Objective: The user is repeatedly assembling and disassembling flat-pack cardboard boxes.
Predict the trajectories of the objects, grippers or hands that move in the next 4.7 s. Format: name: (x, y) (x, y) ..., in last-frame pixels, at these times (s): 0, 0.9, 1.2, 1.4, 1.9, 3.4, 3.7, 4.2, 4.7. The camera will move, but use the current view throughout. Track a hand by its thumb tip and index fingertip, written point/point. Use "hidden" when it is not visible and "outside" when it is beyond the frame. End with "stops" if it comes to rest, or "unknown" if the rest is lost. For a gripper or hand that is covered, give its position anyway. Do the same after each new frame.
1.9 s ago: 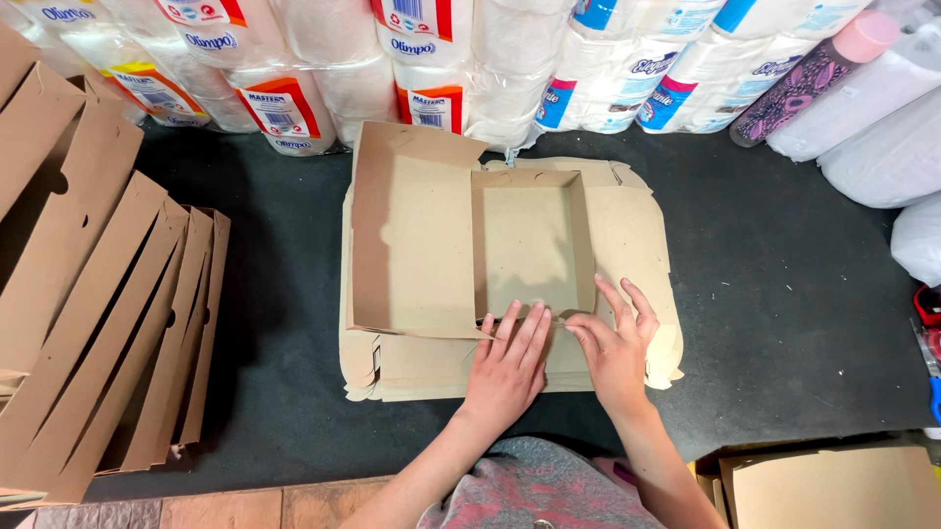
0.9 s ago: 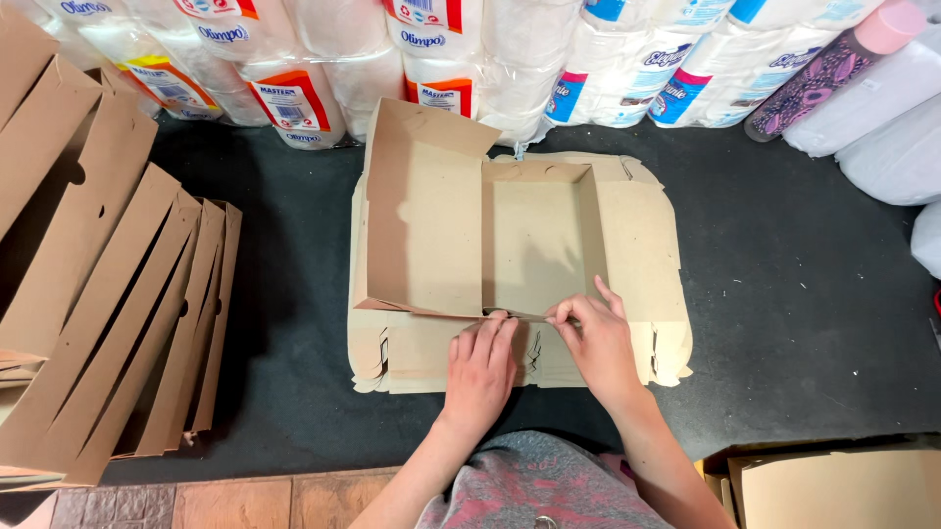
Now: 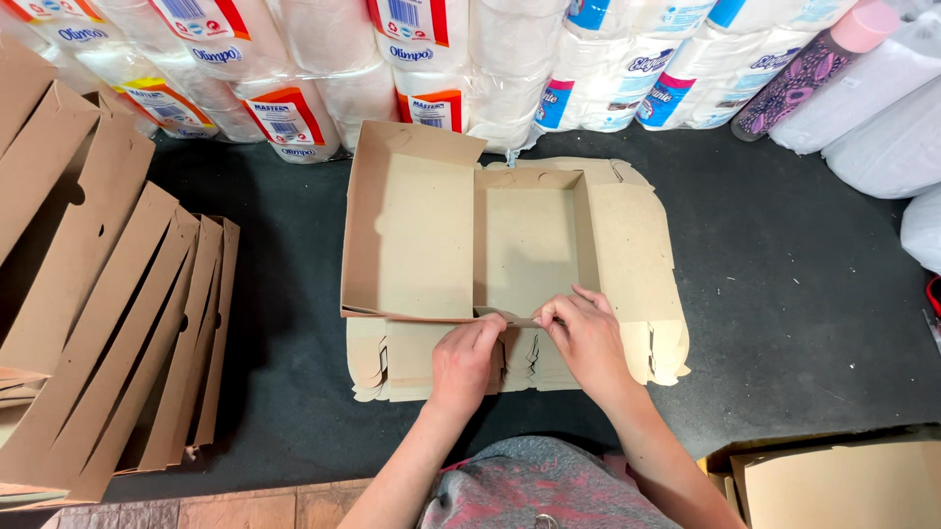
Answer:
brown cardboard clamshell box: (473, 235) (475, 234) (473, 239) (475, 234) (479, 238) (534, 248) (535, 247) (527, 249) (540, 244)
left hand: (486, 322)/(499, 329) (497, 323)/(499, 336) (493, 321)/(495, 332) (502, 324)/(497, 333) (500, 326)/(493, 335) (444, 345)/(445, 348) (445, 345)/(449, 346) (454, 343)/(451, 345) (442, 346)/(441, 347)
right hand: (539, 318)/(549, 327) (530, 326)/(538, 321) (533, 322)/(542, 317) (529, 326)/(537, 319) (535, 321)/(546, 315) (507, 320)/(497, 320) (504, 324)/(493, 325) (490, 326)/(485, 330) (504, 318)/(501, 320)

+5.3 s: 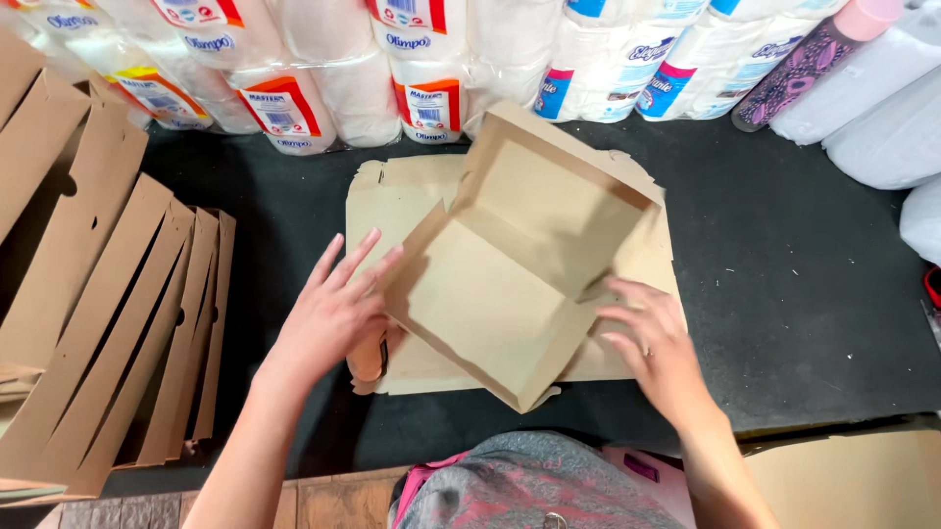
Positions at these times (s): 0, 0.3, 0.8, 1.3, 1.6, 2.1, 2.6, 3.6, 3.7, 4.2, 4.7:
brown cardboard clamshell box: (515, 253) (446, 279) (454, 302) (456, 299) (463, 299) (468, 284) (503, 280) (498, 250) (498, 250) (502, 246) (505, 250)
left hand: (387, 316)/(373, 316) (493, 417)/(451, 421) (534, 368)/(540, 359) (533, 359)/(531, 361) (543, 356)/(538, 363) (528, 362)/(525, 349) (417, 382)/(426, 387) (482, 344)/(477, 349) (480, 343)/(475, 348) (475, 346)/(472, 352) (412, 379)/(412, 384)
right hand: (604, 343)/(595, 330) (654, 370)/(635, 337) (609, 314)/(624, 276) (573, 357)/(575, 352) (556, 361)/(560, 360) (606, 362)/(601, 351) (665, 336)/(674, 322) (509, 339)/(501, 337) (510, 340)/(502, 340) (510, 344)/(503, 343) (521, 363)/(508, 355)

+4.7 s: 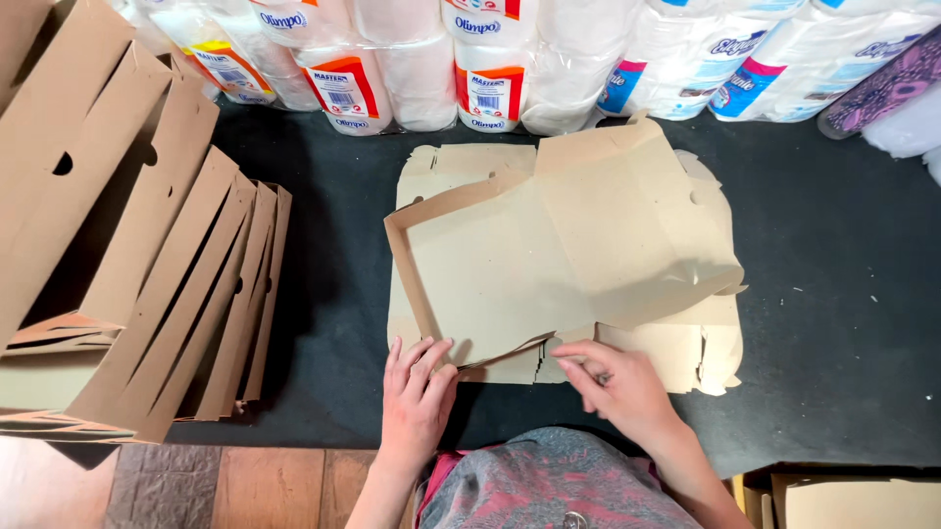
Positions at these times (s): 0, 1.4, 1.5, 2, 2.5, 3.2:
brown cardboard clamshell box: (559, 247) (552, 245) (551, 248) (599, 244) (551, 253) (553, 264)
left hand: (452, 367)/(453, 373) (391, 275)/(391, 255) (392, 269)/(389, 260) (359, 242)/(347, 266) (417, 311)/(402, 287) (552, 312)/(543, 267)
right hand: (564, 364)/(550, 354) (729, 317)/(711, 266) (744, 298)/(734, 274) (895, 191)/(904, 175) (719, 302)/(737, 254) (582, 287)/(615, 247)

